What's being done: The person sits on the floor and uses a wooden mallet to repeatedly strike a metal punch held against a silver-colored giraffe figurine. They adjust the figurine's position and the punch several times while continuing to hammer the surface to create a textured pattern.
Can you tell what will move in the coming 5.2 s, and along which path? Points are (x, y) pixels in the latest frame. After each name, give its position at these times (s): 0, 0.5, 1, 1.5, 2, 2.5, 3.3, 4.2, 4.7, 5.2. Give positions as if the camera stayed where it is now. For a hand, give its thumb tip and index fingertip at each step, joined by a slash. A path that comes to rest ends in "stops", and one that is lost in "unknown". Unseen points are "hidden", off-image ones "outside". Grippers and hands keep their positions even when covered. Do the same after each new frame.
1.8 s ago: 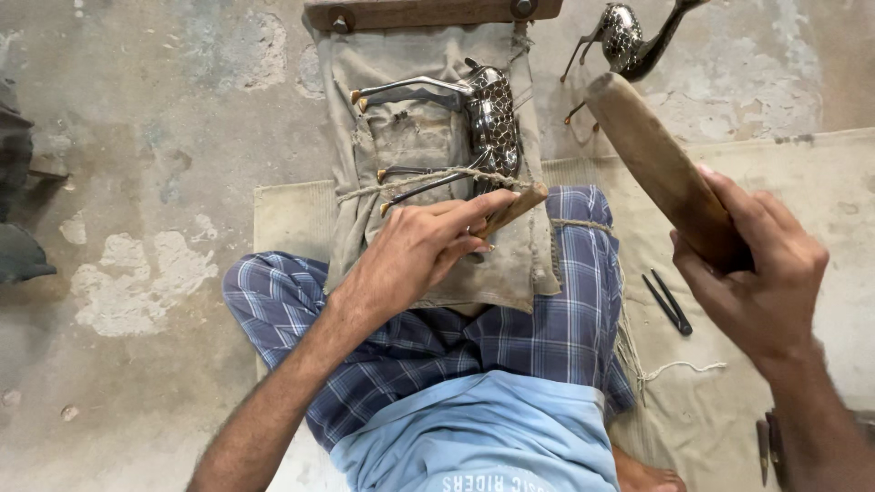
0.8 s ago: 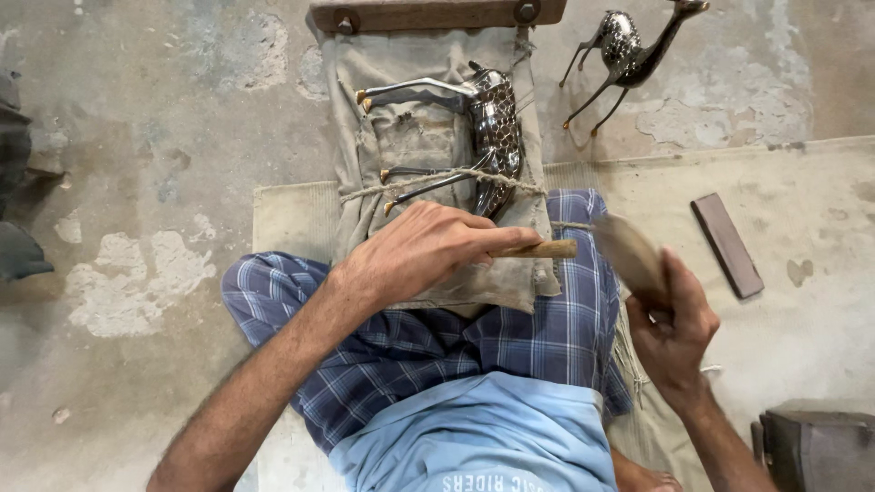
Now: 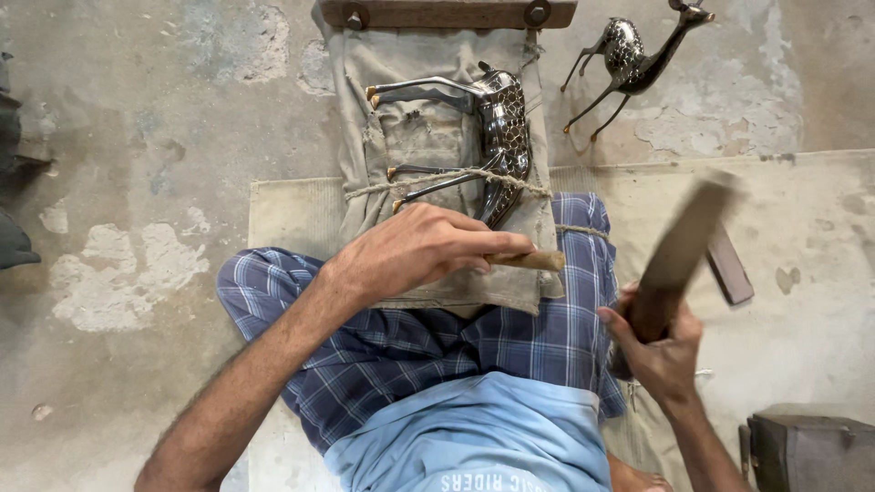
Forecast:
wooden mallet: (674, 273) (687, 327) (633, 297) (716, 266) (630, 194) (626, 150) (631, 133) (623, 140) (623, 143) (615, 141)
punch with light brown handle: (525, 258) (525, 274) (536, 272) (470, 186) (492, 179) (497, 178) (490, 172) (481, 176) (481, 183) (478, 189)
left hand: (477, 266)/(528, 244) (478, 260)/(530, 254) (479, 255)/(540, 250) (470, 227)/(467, 169) (487, 229)/(487, 170) (486, 227)/(493, 169) (486, 224)/(485, 166) (478, 224)/(477, 160) (476, 227)/(475, 166) (470, 229)/(471, 170)
right hand: (604, 315)/(623, 293) (662, 309)/(711, 281) (643, 311)/(660, 276) (648, 321)/(694, 269) (624, 257)/(632, 204) (645, 207)/(639, 141) (686, 187)/(656, 114) (699, 191)/(657, 124) (704, 193)/(661, 119) (689, 185)/(643, 122)

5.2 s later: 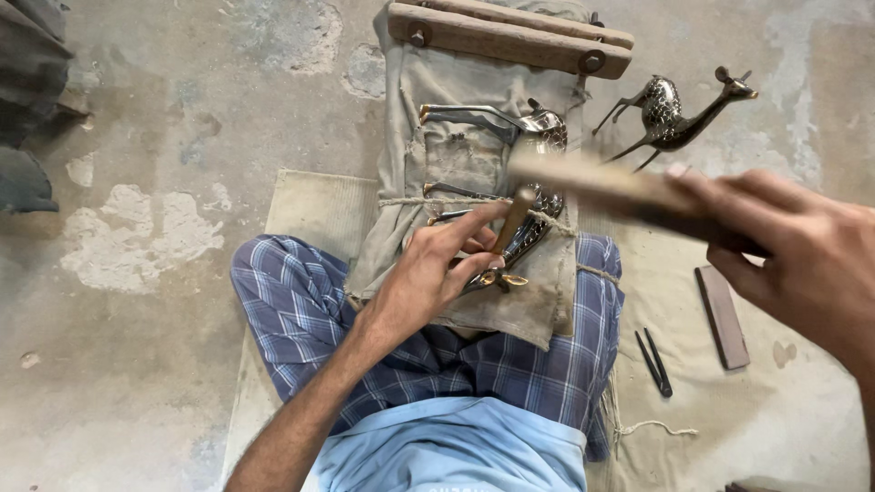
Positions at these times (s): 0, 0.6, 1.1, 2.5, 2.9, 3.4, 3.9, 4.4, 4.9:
wooden mallet: (645, 200) (643, 192) (635, 193) (659, 204) (634, 219) (638, 222) (655, 223) (667, 219) (631, 248)
punch with light brown handle: (513, 223) (501, 221) (494, 224) (503, 238) (505, 242) (509, 245) (509, 243) (511, 250) (508, 251)
left hand: (497, 260)/(509, 204) (494, 262)/(500, 204) (490, 264)/(491, 206) (488, 276)/(493, 225) (486, 276)/(497, 225) (489, 279)/(502, 227) (488, 280)/(500, 225) (487, 284)/(500, 232) (484, 285)/(497, 232)
right hand: (709, 253)/(676, 188) (705, 238)/(683, 159) (707, 240)/(679, 166) (696, 267)/(699, 184) (693, 264)/(686, 198) (692, 271)/(691, 205) (683, 272)/(692, 202) (683, 277)/(690, 212) (666, 298)/(661, 242)

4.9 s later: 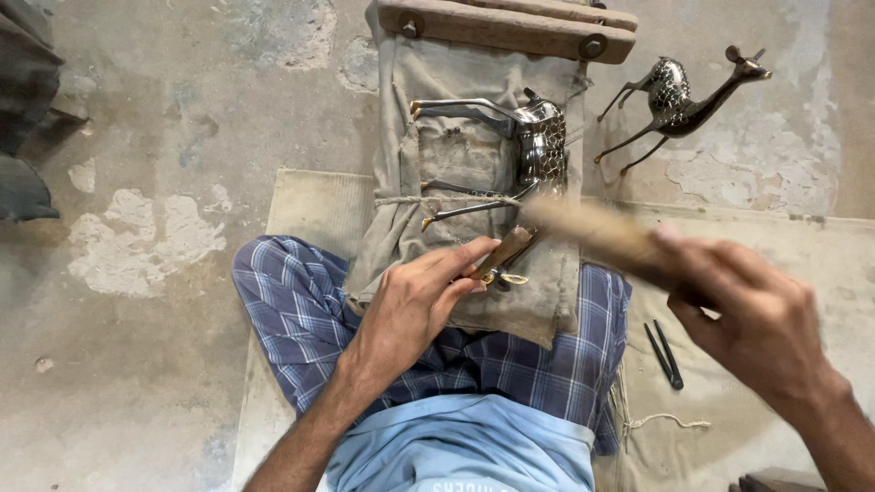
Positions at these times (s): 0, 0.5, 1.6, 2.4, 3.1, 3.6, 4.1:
wooden mallet: (629, 249) (657, 286) (524, 414) stops
punch with light brown handle: (502, 254) (501, 280) (437, 205) (487, 231) (639, 304) (651, 329) (669, 368)
punch with dark brown handle: hidden hidden hidden (706, 449) (644, 313) (618, 298) (457, 242)
silver giraffe figurine: (543, 164) (543, 164) (543, 164) (543, 164) (543, 164) (543, 164) (557, 201)
left hand: (479, 288)/(491, 235) (476, 305)/(495, 260) (426, 255)/(413, 205) (453, 282)/(466, 229) (540, 342)/(537, 308) (519, 299)/(527, 271) (454, 229)/(457, 210)
right hand: (668, 296)/(662, 240) (670, 305)/(663, 270) (683, 428)/(697, 416) (701, 434)/(718, 432) (631, 319)/(634, 321) (622, 316)/(622, 279) (524, 312)/(532, 312)

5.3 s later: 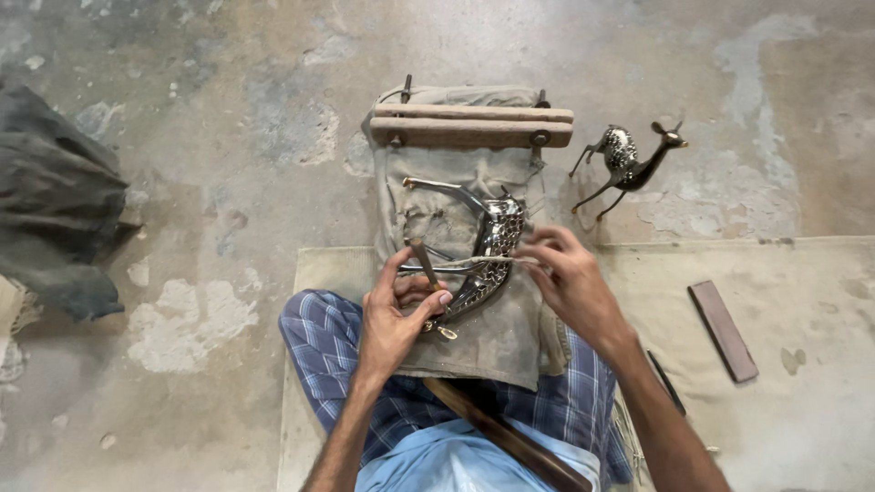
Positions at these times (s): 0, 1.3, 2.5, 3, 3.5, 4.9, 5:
wooden mallet: (506, 437) (596, 337) (591, 342) (559, 347) (560, 347) (566, 345) (606, 342)
punch with dark brown handle: (425, 265) (491, 304) (492, 300) (492, 302) stops
left hand: (446, 295)/(418, 246) (471, 321)/(500, 290) (468, 318)/(498, 287) (463, 321)/(495, 292) (467, 325)/(499, 294) stops
right hand: (522, 271)/(518, 259) (560, 390)/(585, 361) (562, 389)/(585, 359) (564, 394)/(586, 362) (566, 396)/(587, 364) (575, 400)/(594, 371) (574, 395)/(596, 364)

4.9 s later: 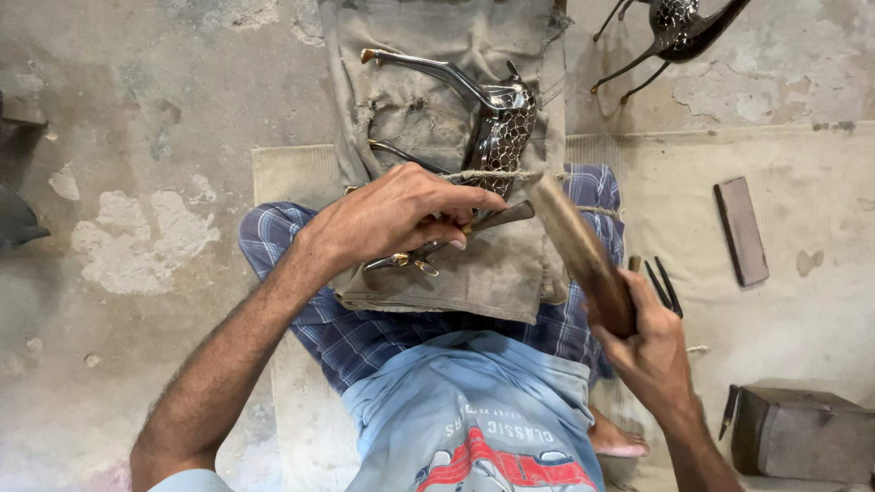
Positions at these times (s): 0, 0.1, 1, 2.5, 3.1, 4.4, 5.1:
wooden mallet: (585, 260) (637, 259) (585, 254) (583, 212) (621, 200) (562, 246) (593, 229)
punch with dark brown handle: (500, 217) (500, 217) (499, 216) (476, 193) (481, 191) (415, 131) (430, 150)
left hand: (463, 244)/(508, 203) (463, 246)/(503, 204) (459, 242)/(505, 202) (459, 222)/(479, 169) (461, 223)/(484, 168) (415, 153)/(418, 104) (429, 194)/(426, 132)
right hand: (586, 313)/(611, 282) (586, 310)/(616, 276) (585, 316)/(606, 277) (625, 259)/(645, 193) (619, 262)/(658, 199) (577, 258)/(547, 220) (607, 222)/(586, 197)

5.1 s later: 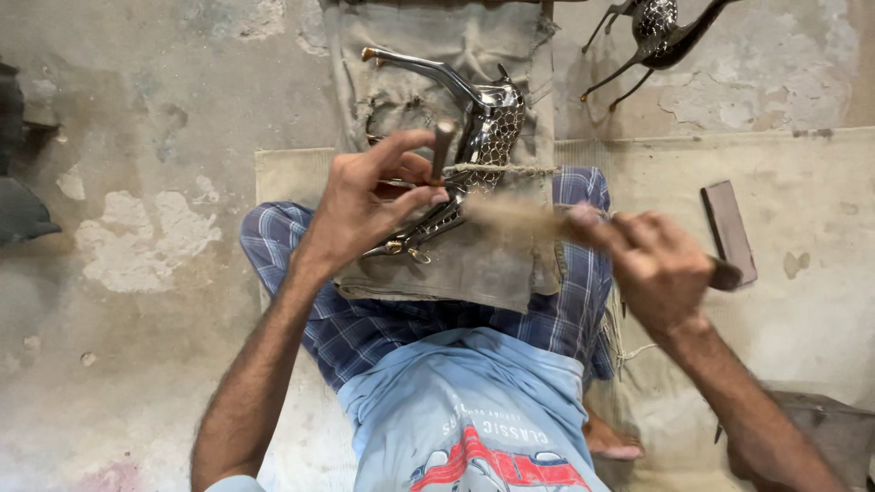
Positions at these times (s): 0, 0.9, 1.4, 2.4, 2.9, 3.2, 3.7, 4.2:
wooden mallet: (595, 235) (599, 208) (629, 188) (632, 190) (579, 210) (578, 190) (613, 157) (602, 158)
punch with dark brown handle: (440, 154) (477, 191) (482, 187) (478, 188) (479, 192) (472, 174) stops
left hand: (438, 196)/(437, 137) (461, 219)/(481, 171) (464, 218)/(480, 165) (460, 219)/(476, 165) (459, 220)/(477, 173) (459, 209)/(463, 156) stops
right hand: (608, 229)/(588, 204) (632, 242)/(648, 178) (644, 234)/(667, 170) (638, 242)/(663, 175) (617, 255)/(621, 188) (619, 244)/(609, 177) (655, 206)/(657, 137) (646, 212)/(647, 144)

